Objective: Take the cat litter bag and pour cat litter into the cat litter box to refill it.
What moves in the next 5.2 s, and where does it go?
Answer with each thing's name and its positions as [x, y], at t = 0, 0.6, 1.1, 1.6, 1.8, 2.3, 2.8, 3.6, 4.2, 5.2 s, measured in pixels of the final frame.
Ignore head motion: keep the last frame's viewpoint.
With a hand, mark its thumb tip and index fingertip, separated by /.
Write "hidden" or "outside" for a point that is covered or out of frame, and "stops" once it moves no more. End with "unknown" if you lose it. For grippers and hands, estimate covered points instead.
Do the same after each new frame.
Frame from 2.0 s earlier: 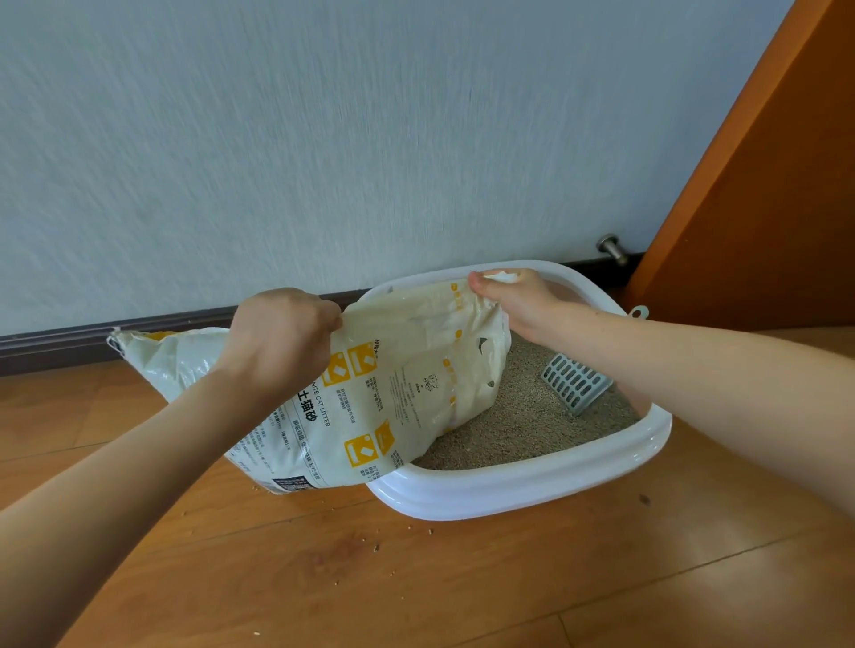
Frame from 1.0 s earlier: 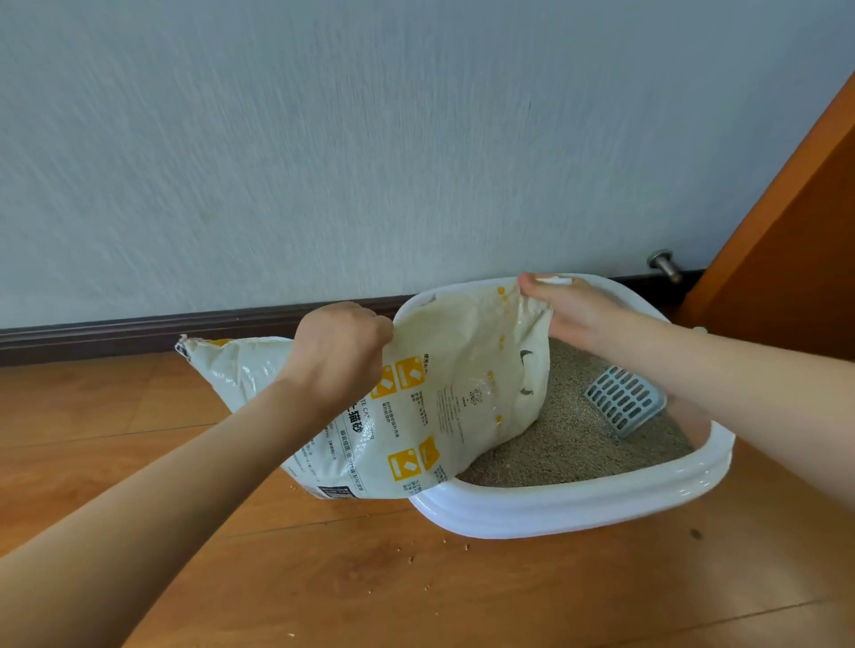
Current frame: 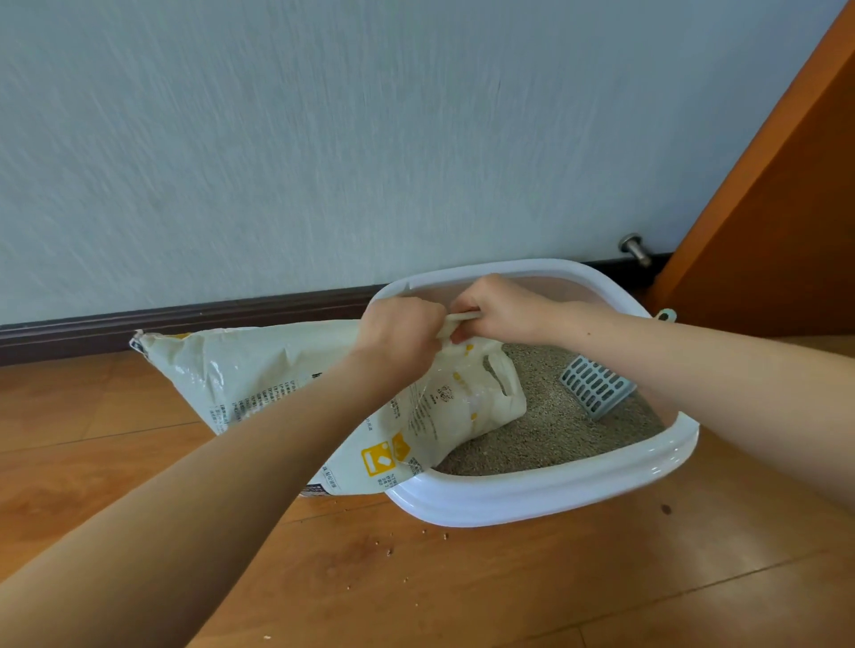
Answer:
light blue slotted litter scoop: [604, 379] [606, 375] [595, 338] [542, 359] [537, 365] [527, 366] [535, 365] [575, 372] [600, 388] [595, 374]
left hand: [441, 330]/[432, 322] [425, 323]/[420, 328] [429, 326]/[420, 329] [430, 326]/[421, 327] [428, 325]/[419, 329] [425, 333]/[417, 337] [427, 328]/[419, 332] [446, 320]/[432, 325] stops
right hand: [452, 340]/[455, 339] [619, 339]/[604, 335] [631, 291]/[633, 304] [585, 352]/[574, 356] [569, 359]/[559, 364] [537, 359]/[548, 368] [548, 349]/[561, 356] [588, 349]/[613, 349] [634, 373]/[637, 376] [645, 347]/[643, 346]

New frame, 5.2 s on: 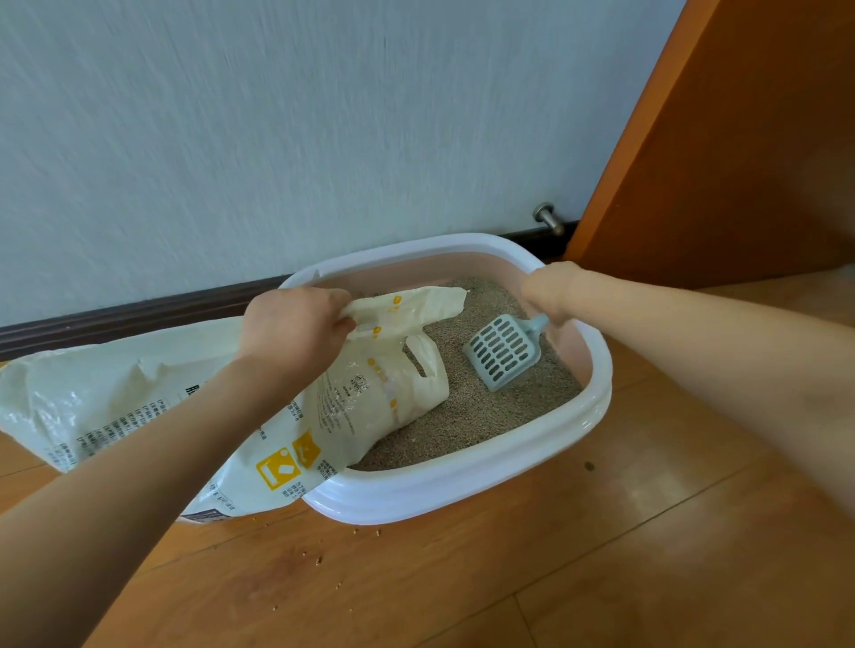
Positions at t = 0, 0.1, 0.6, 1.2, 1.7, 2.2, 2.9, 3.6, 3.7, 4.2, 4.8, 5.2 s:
cream and yellow cat litter bag: [227, 408] [228, 406] [213, 408] [226, 402] [221, 387] [227, 397] [232, 393] [227, 403] [228, 402] [230, 401] [224, 386] [222, 385]
left hand: [350, 308]/[336, 317] [350, 308]/[334, 319] [347, 309]/[333, 318] [327, 297]/[313, 302] [303, 282]/[278, 300] [368, 296]/[327, 272] [314, 293]/[306, 277] [310, 290]/[297, 279] [309, 292]/[297, 280] [307, 292]/[298, 281] [264, 279]/[255, 264] [259, 278]/[246, 261]
right hand: [558, 314]/[556, 313] [560, 331]/[558, 317] [425, 363]/[415, 328] [405, 304]/[400, 289] [391, 262]/[404, 252] [343, 245]/[340, 244] [301, 274]/[324, 281] [440, 315]/[419, 322] [432, 309]/[417, 315] [430, 317]/[417, 320] [385, 275]/[382, 271] [389, 279]/[385, 277]

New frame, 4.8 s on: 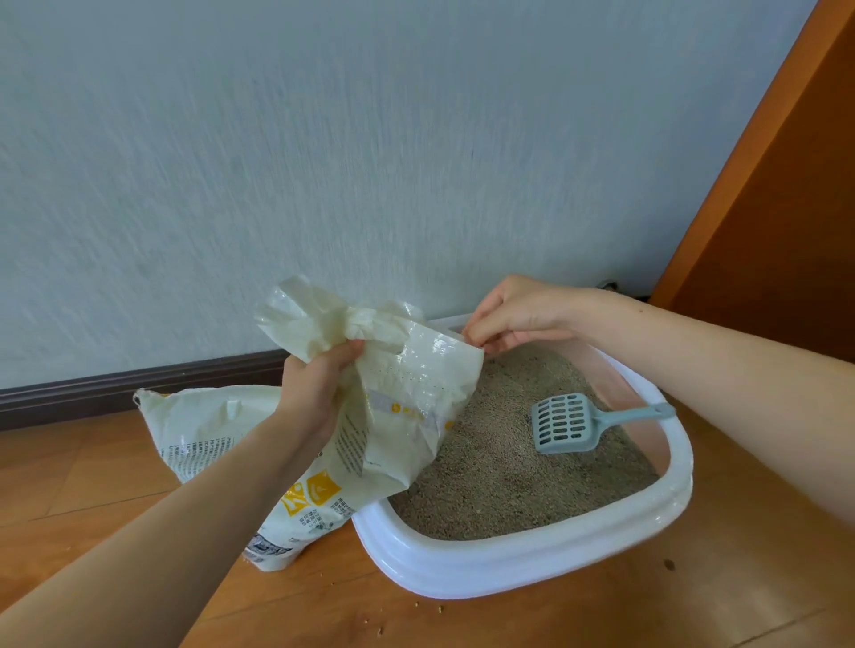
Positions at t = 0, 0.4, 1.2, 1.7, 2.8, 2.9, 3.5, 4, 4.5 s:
cream and yellow cat litter bag: [321, 441] [318, 439] [322, 444] [310, 429] [219, 419] [219, 414] [69, 448] [29, 467] [38, 463]
left hand: [362, 347]/[355, 333] [359, 346]/[348, 330] [363, 346]/[358, 335] [324, 324]/[319, 313] [199, 325]/[199, 315] [191, 316]/[186, 310] outside outside outside
right hand: [468, 349]/[463, 344] [470, 353]/[465, 350] [481, 388]/[472, 383] [458, 344]/[465, 353] [371, 291]/[399, 302] [361, 285]/[385, 299] [197, 242]/[226, 220] [184, 263]/[229, 277] [190, 263]/[220, 279]

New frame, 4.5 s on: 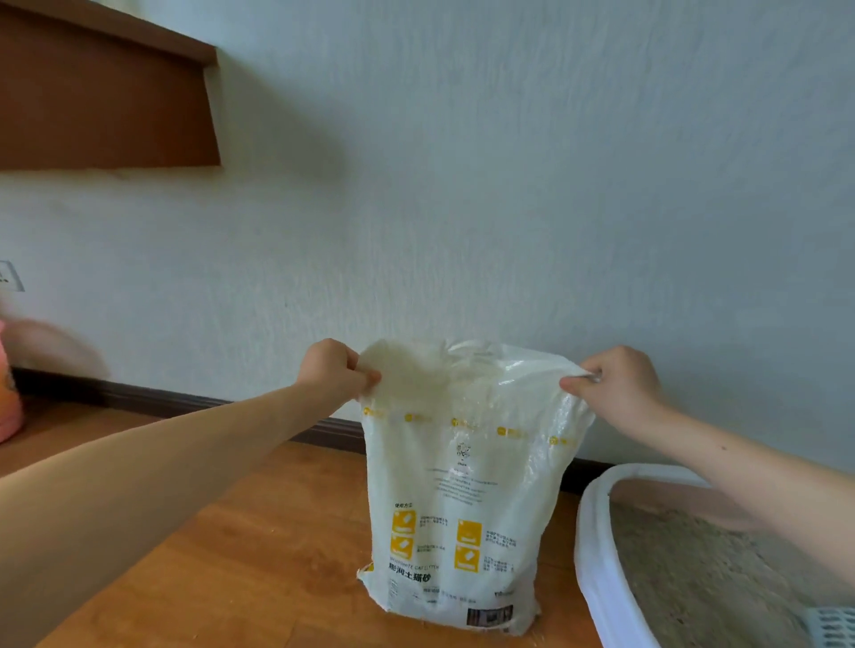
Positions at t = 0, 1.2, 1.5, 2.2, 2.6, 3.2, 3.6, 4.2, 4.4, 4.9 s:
cream and yellow cat litter bag: [461, 481] [467, 496] [461, 508] [457, 517] [460, 502] [466, 466] [463, 472] [470, 420] [473, 437] [473, 398]
left hand: [374, 376]/[362, 391] [434, 475]/[430, 397] [438, 486]/[437, 425] [398, 477]/[418, 473] [378, 491]/[417, 476] [430, 478]/[442, 429] [367, 483]/[393, 487] [374, 437]/[400, 453] [382, 443]/[405, 464] [353, 421]/[373, 404]
right hand: [563, 381]/[599, 398] [566, 414]/[571, 423] [493, 473]/[492, 417] [551, 500]/[521, 491] [560, 582]/[522, 519] [559, 552]/[527, 502] [539, 481]/[513, 479] [530, 413]/[524, 417] [533, 416]/[526, 427] [636, 414]/[587, 401]

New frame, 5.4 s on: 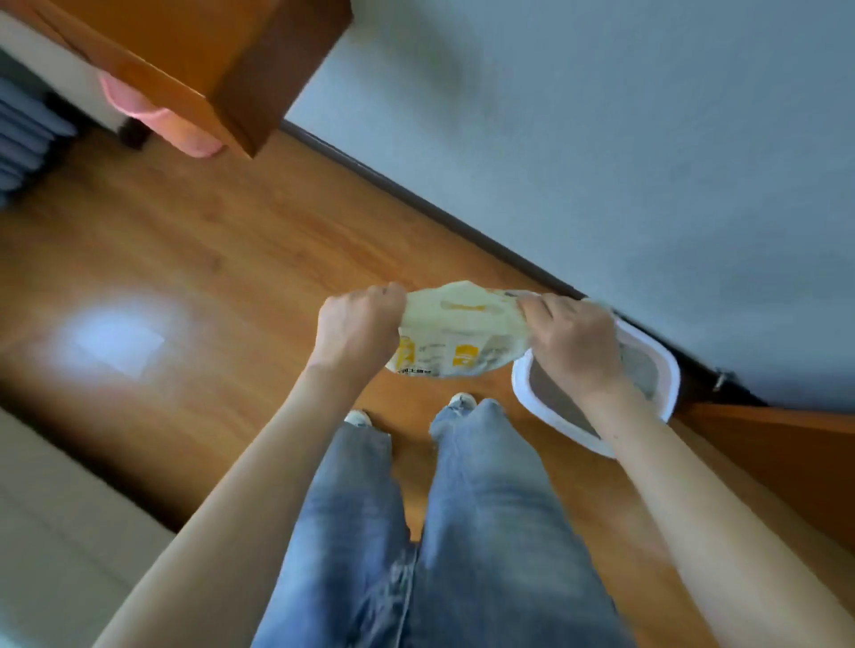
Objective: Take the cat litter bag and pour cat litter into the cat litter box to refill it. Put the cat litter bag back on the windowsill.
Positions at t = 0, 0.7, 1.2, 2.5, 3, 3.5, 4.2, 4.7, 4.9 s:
cream and yellow cat litter bag: [458, 330] outside outside outside outside outside outside outside outside
left hand: [363, 353]/[380, 331] outside outside outside outside outside outside outside outside
right hand: [548, 300]/[531, 309] outside/[0, 287] outside outside outside outside outside outside outside

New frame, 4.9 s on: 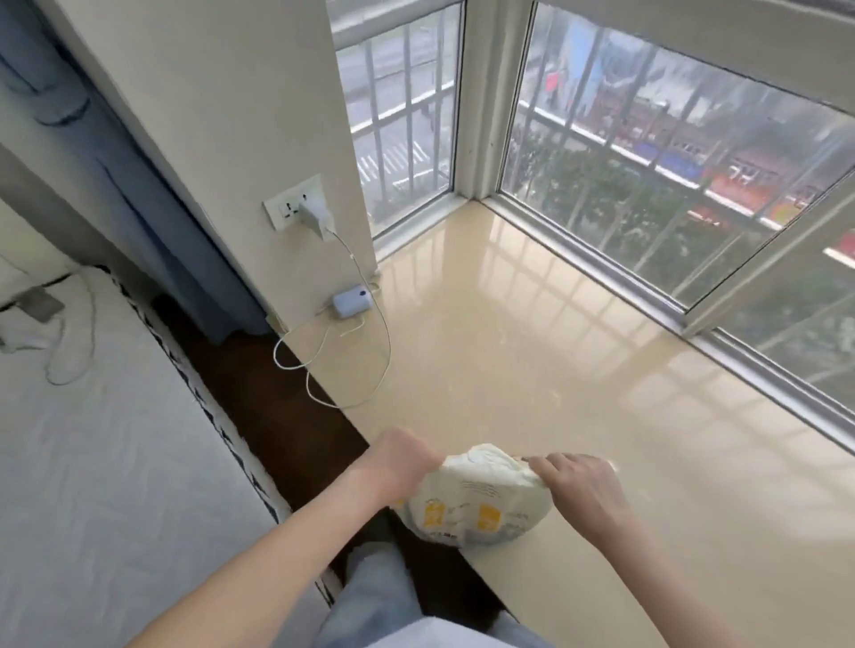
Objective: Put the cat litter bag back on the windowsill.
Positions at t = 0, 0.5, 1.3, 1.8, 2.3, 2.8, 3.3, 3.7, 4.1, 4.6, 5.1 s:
cream and yellow cat litter bag: [477, 497] [452, 373] [477, 243] [494, 175] [504, 168] [500, 166] [464, 172] [462, 172] [463, 162] stops
left hand: [408, 469]/[414, 473] [402, 315]/[414, 327] [443, 192]/[449, 200] [475, 120]/[480, 131] [493, 116]/[496, 122] [483, 120]/[485, 129] [434, 137]/[435, 135] [433, 136]/[433, 136] [446, 150]/[452, 119] [462, 132]/[468, 110] [459, 182]/[462, 186]
right hand: [574, 525]/[547, 494] [521, 395]/[511, 385] [538, 255]/[528, 236] [545, 187]/[538, 168] [558, 162]/[552, 152] [548, 146]/[542, 147] [494, 113]/[484, 123] [483, 116]/[474, 122] [483, 128]/[481, 101] [501, 108]/[510, 94] [542, 207]/[556, 187]

